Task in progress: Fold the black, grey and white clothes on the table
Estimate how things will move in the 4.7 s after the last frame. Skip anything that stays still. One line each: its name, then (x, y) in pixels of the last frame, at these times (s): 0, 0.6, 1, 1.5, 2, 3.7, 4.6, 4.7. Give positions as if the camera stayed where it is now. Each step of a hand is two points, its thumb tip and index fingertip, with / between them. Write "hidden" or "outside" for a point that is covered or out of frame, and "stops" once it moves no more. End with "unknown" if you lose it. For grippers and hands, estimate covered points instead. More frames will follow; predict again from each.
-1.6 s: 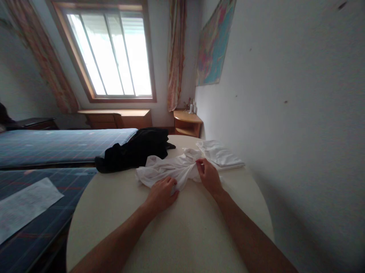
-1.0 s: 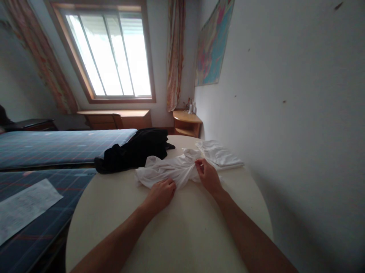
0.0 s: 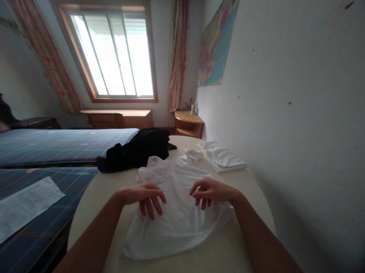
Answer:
white T-shirt: (177, 203) (180, 195) (181, 214) (184, 222) (179, 219) (179, 209) (177, 220) (177, 219)
left hand: (165, 193)/(164, 205) (192, 240)/(201, 209) (183, 214)/(190, 195) (186, 215)/(192, 208) (154, 175)/(157, 172) unknown
right hand: (191, 196)/(191, 198) (202, 182)/(199, 178) (197, 183)/(195, 180) (198, 172)/(198, 165) (211, 163)/(208, 159) (184, 182)/(185, 172) (181, 234)/(180, 199) (182, 225)/(181, 196)

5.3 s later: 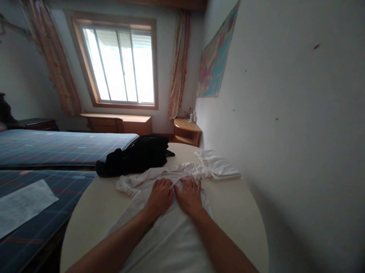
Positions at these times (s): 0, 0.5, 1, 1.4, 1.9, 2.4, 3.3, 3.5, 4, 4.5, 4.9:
white T-shirt: (173, 220) (167, 232) (171, 220) (169, 228) (169, 221) (168, 221) (167, 224) (167, 224) (168, 225) (165, 224) (163, 225)
left hand: (170, 190)/(173, 185) (164, 210)/(166, 203) (169, 184)/(167, 180) (166, 195)/(164, 185) (159, 182)/(163, 175) (145, 173)/(147, 172) (148, 172)/(147, 167) (151, 176)/(150, 169) (164, 186)/(167, 178) (160, 183)/(162, 175) (174, 197)/(176, 184)
right hand: (175, 186)/(181, 180) (170, 223)/(180, 205) (186, 187)/(187, 184) (185, 192)/(189, 194) (190, 180)/(190, 181) (191, 185)/(190, 180) (191, 181)/(191, 183) (194, 177)/(193, 177) (192, 186)/(191, 181) (198, 183)/(202, 186) (198, 189)/(195, 184)

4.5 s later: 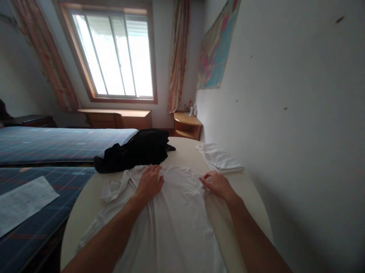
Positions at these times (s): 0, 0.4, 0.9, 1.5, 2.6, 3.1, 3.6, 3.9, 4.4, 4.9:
left hand: (161, 177)/(163, 170) (175, 191)/(178, 179) (176, 196)/(181, 182) (181, 195)/(181, 180) (175, 186)/(179, 171) (173, 181)/(179, 176) (174, 182)/(176, 184) (175, 181)/(173, 187) (178, 188)/(182, 181) (183, 198)/(186, 184)
right hand: (200, 177)/(204, 180) (200, 183)/(197, 178) (202, 177)/(206, 173) (214, 178)/(210, 177) (193, 175)/(190, 175) (200, 205)/(196, 195) (197, 192)/(198, 194) (190, 180)/(191, 172) (190, 177)/(187, 174) (189, 175)/(188, 169)

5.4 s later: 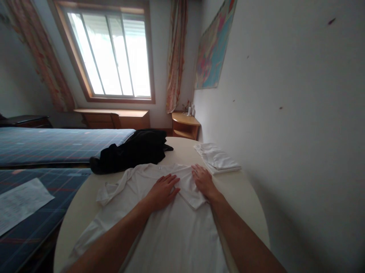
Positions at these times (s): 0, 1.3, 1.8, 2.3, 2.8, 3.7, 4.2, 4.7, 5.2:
white T-shirt: (164, 220) (165, 219) (168, 217) (169, 214) (168, 211) (168, 210) (167, 210) (167, 210) (172, 211)
left hand: (179, 190)/(180, 180) (155, 169)/(156, 166) (153, 176)/(150, 170) (157, 172)/(153, 166) (159, 173)/(157, 164) (158, 173)/(156, 166) (160, 175)/(160, 168) (163, 177)/(165, 169) (169, 180)/(175, 174)
right hand: (193, 171)/(192, 167) (175, 192)/(179, 176) (188, 188)/(190, 176) (180, 174)/(184, 164) (179, 172)/(186, 163) (182, 170)/(184, 164) (177, 169)/(180, 163) (177, 168)/(179, 162) (212, 180)/(216, 185)

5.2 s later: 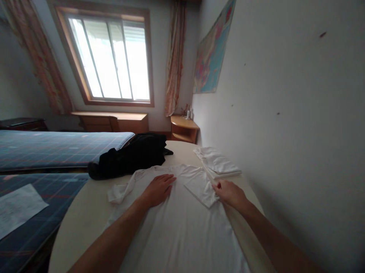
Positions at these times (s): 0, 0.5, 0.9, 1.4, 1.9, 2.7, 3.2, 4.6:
white T-shirt: (173, 218) (173, 220) (173, 224) (173, 224) (164, 221) (162, 219) (175, 212) (184, 211)
left hand: (170, 186)/(176, 179) (183, 181)/(182, 181) (204, 179)/(206, 175) (197, 176)/(198, 176) (177, 180)/(178, 179) (175, 181)/(179, 179) (182, 173)/(184, 169) (183, 171)/(181, 165)
right hand: (213, 185)/(217, 190) (212, 193)/(213, 192) (207, 202)/(202, 195) (205, 205)/(204, 200) (183, 219)/(178, 205) (176, 208)/(182, 191) (185, 193)/(188, 178) (207, 188)/(209, 187)

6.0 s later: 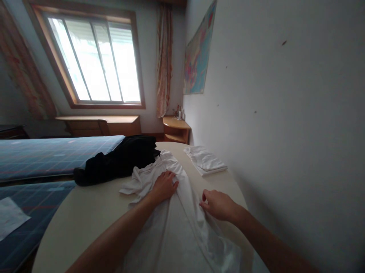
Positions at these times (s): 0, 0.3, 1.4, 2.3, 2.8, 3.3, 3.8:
left hand: (177, 181)/(176, 176) (176, 182)/(176, 175) (171, 179)/(174, 179) (178, 183)/(182, 178) (179, 188)/(184, 183) (193, 208)/(199, 204) outside
right hand: (203, 205)/(204, 202) (209, 203)/(213, 209) (198, 185)/(198, 188) (191, 177)/(193, 180) (189, 175)/(188, 172) (186, 181)/(181, 178) (188, 183)/(186, 181)

